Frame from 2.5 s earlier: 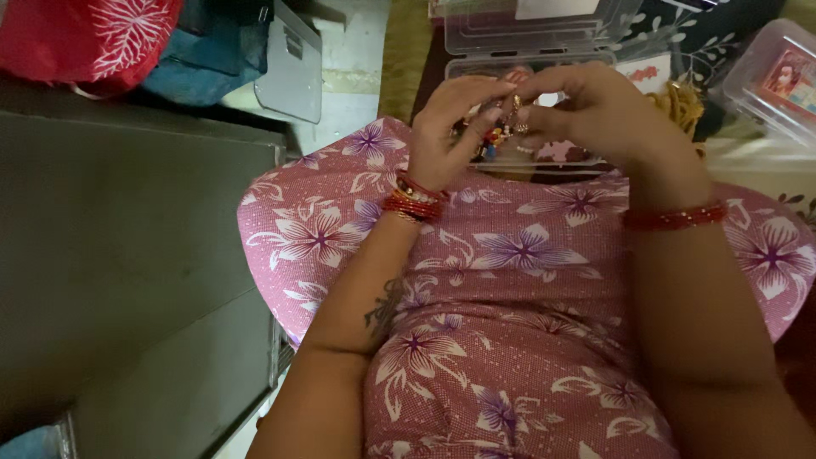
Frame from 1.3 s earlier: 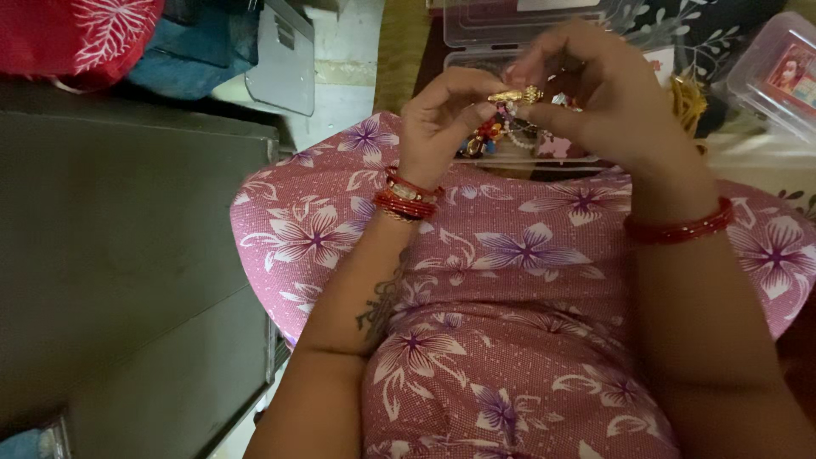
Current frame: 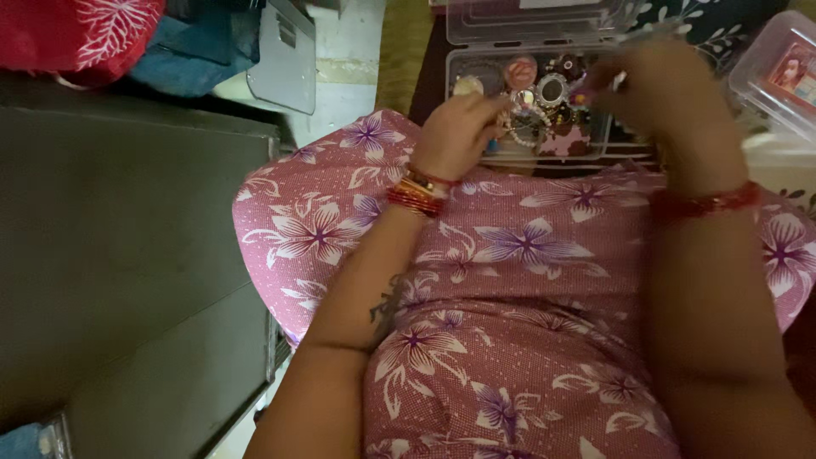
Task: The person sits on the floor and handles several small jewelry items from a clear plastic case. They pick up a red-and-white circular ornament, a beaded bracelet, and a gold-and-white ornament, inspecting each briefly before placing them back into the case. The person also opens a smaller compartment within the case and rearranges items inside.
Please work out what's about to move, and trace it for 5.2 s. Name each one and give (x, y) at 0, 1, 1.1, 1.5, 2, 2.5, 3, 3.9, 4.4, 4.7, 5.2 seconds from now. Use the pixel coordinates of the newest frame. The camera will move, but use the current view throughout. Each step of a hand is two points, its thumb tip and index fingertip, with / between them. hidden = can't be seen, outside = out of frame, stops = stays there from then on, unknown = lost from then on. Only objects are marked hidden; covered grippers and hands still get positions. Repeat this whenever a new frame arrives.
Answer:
yellow cord bundle: (691, 110) (691, 110) (691, 110) (670, 109) (739, 68) (548, 91) (551, 70) stops
white card with red ornaments: (652, 69) (652, 69) (652, 69) (652, 69) (652, 69) (652, 69) (647, 67) (675, 44) (653, 37) (535, 100) (550, 88)
left hand: (499, 129)/(509, 100) (489, 113)/(490, 107) (485, 104)/(483, 96) (485, 98)/(485, 90) (484, 94)/(484, 84) (507, 114)/(497, 68) (495, 101)/(495, 87) (498, 110)/(502, 95) (499, 108)/(502, 92) (502, 106)/(505, 89) (495, 106)/(500, 91)
right hand: (578, 102)/(589, 82) (558, 120)/(563, 102) (596, 104)/(608, 91) (694, 104)/(713, 101) (723, 82)/(722, 68) (557, 92)/(540, 69) (638, 97)/(700, 35) (644, 98)/(709, 37) (662, 99)/(720, 27) (557, 118)/(576, 48) (623, 87)/(698, 45)

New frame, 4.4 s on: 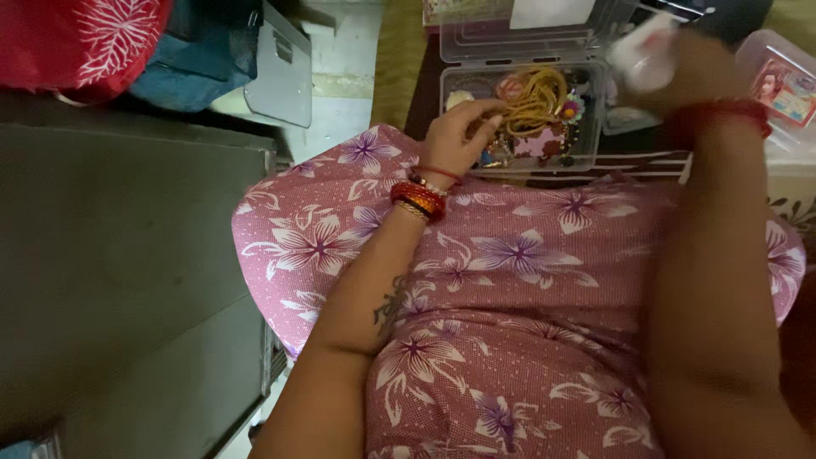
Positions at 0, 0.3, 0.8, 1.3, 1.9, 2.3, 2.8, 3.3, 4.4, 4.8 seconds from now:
white card with red ornaments: (644, 52) (534, 111) (545, 98) stops
small clear case of false nails: (629, 98) (629, 98) (657, 66) (659, 65) (558, 90) hidden hidden outside hidden hidden
mint green false nail: hidden hidden hidden hidden hidden (472, 88) (484, 86) (482, 94) (495, 96) (496, 97)
left hand: (498, 118)/(501, 103) (501, 116)/(504, 100) (495, 116)/(499, 102) (514, 136)/(520, 105) (502, 108)/(512, 82) (432, 84)/(486, 41) (453, 89)/(526, 87) (451, 92)/(523, 91) (460, 98)/(528, 99) (464, 97)/(535, 94)
right hand: (653, 112)/(706, 44) (553, 128)/(571, 62) (616, 99)/(685, 61) (634, 107)/(710, 51) (597, 102)/(607, 62) (539, 102)/(555, 76) (554, 96)/(580, 94) (545, 115)/(562, 112) (551, 90)/(571, 54) (555, 96)/(575, 69)

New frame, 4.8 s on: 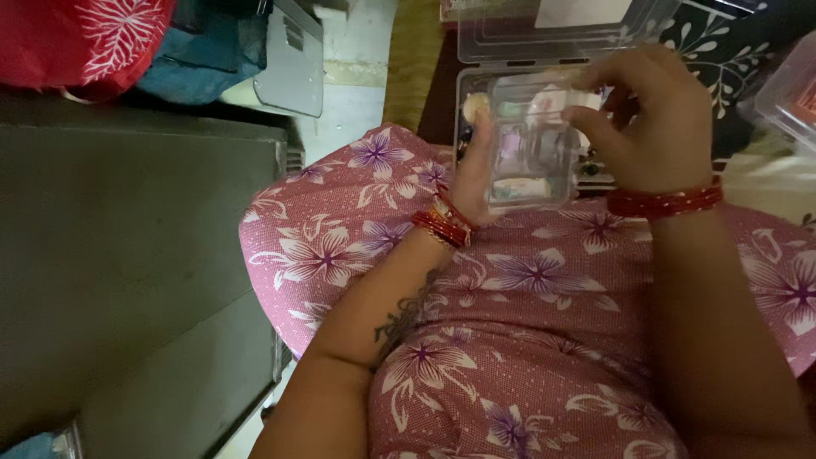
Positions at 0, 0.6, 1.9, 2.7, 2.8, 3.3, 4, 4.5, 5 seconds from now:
small clear case of false nails: (532, 142) (537, 144) (540, 146) (544, 147) (544, 146) (541, 146) (547, 142) (515, 136) (513, 115)
mint green false nail: (510, 110) (514, 113) (523, 112) (546, 125) (547, 128) (549, 135) hidden hidden (482, 114)
left hand: (477, 109)/(551, 105) (482, 118)/(497, 112) (483, 111)/(548, 113) (486, 114)/(556, 120) (487, 114)/(551, 117) (495, 106)/(573, 120) (502, 104)/(562, 111) (481, 104)/(515, 58) (440, 82)/(488, 47)
right hand: (571, 111)/(594, 85) (581, 110)/(606, 86) (586, 102)/(589, 86) (584, 111)/(591, 92) (575, 120)/(580, 95) (570, 128)/(582, 109) (581, 121)/(578, 96) (533, 132)/(537, 106) (537, 132)/(542, 73)

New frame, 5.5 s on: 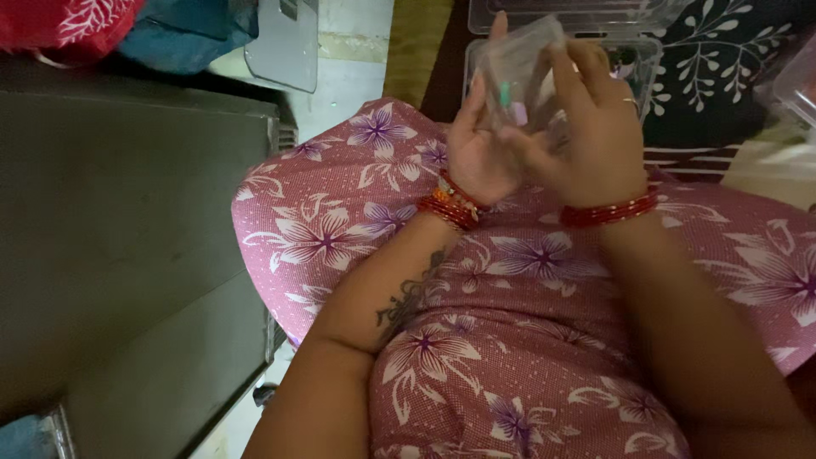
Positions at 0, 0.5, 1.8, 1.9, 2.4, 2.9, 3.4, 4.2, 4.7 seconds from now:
small clear case of false nails: (527, 84) (532, 79) (539, 76) (535, 75) (535, 76) (538, 107) (537, 107) (531, 105) (526, 105)
mint green false nail: (505, 93) (508, 90) (530, 91) (526, 86) (524, 90) (541, 100) (542, 98) (540, 99) hidden
left hand: (472, 78)/(498, 35) (485, 79)/(520, 43) (508, 88)/(524, 74) (504, 91)/(522, 74) (502, 94)/(513, 85) (510, 108)/(524, 91) (511, 105)/(522, 100) (503, 109)/(513, 105) (507, 103)/(518, 98)
right hand: (510, 133)/(557, 49) (511, 132)/(553, 60) (522, 120)/(556, 84) (523, 119)/(556, 86) (528, 121)/(557, 89) (524, 117)/(536, 52) (529, 108)/(546, 64) (511, 99)/(559, 63) (527, 88)/(552, 59)

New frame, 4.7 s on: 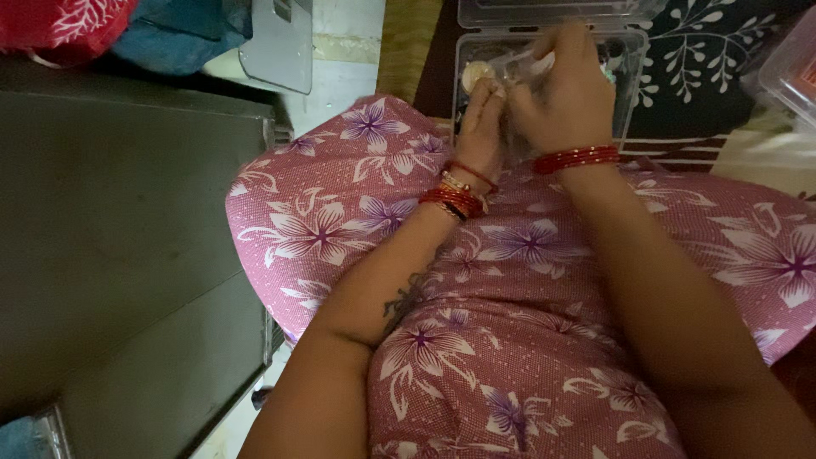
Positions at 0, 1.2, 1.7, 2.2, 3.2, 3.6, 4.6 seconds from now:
white card with red ornaments: hidden (563, 81) (563, 81) (563, 81) (563, 81) (554, 78) (541, 74)
small clear case of false nails: (520, 97) (550, 115) (547, 114) (551, 113) (521, 97) (525, 91) (504, 93)
mint green false nail: hidden (547, 95) (543, 98) (540, 100) hidden hidden (501, 76)
left hand: (501, 96)/(512, 91) (519, 96)/(531, 84) (524, 101)/(535, 97) (515, 94)/(521, 92) (492, 98)/(476, 67) (540, 126)/(497, 66) (473, 99)/(468, 63)
right hand: (521, 79)/(545, 50) (550, 103)/(537, 58) (544, 129)/(534, 69) (566, 132)/(575, 86) (526, 95)/(541, 78) (514, 83)/(523, 68) (545, 108)/(561, 72)

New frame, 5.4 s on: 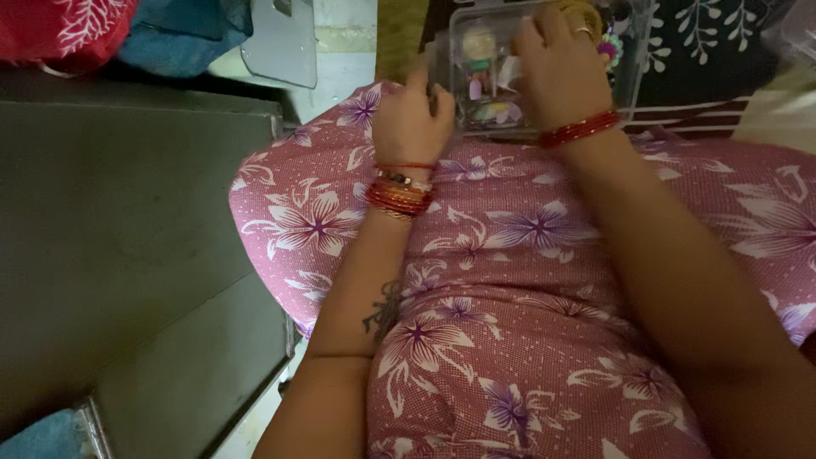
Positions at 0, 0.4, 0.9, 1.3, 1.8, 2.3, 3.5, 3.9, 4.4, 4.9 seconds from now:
white card with red ornaments: (511, 71) (563, 56) stops
mint green false nail: (479, 65) hidden hidden hidden hidden hidden (527, 20) (518, 29) (523, 34) (527, 37)
left hand: (438, 87)/(425, 65) (441, 86)/(424, 60) (443, 87)/(420, 28) (440, 89)/(422, 17) (438, 89)/(417, 14) (440, 89)/(413, 13) (482, 80)/(515, 34) (488, 78)/(521, 37) (471, 71)/(514, 47) (462, 67)/(519, 43)
right hand: (523, 71)/(525, 46) (491, 78)/(488, 70) (493, 72)/(488, 64) (490, 77)/(492, 71) (494, 71)/(495, 62) (490, 75)/(491, 69) (546, 9)/outside (539, 17)/(530, 3) (539, 20)/(531, 15) (540, 17)/(531, 14)

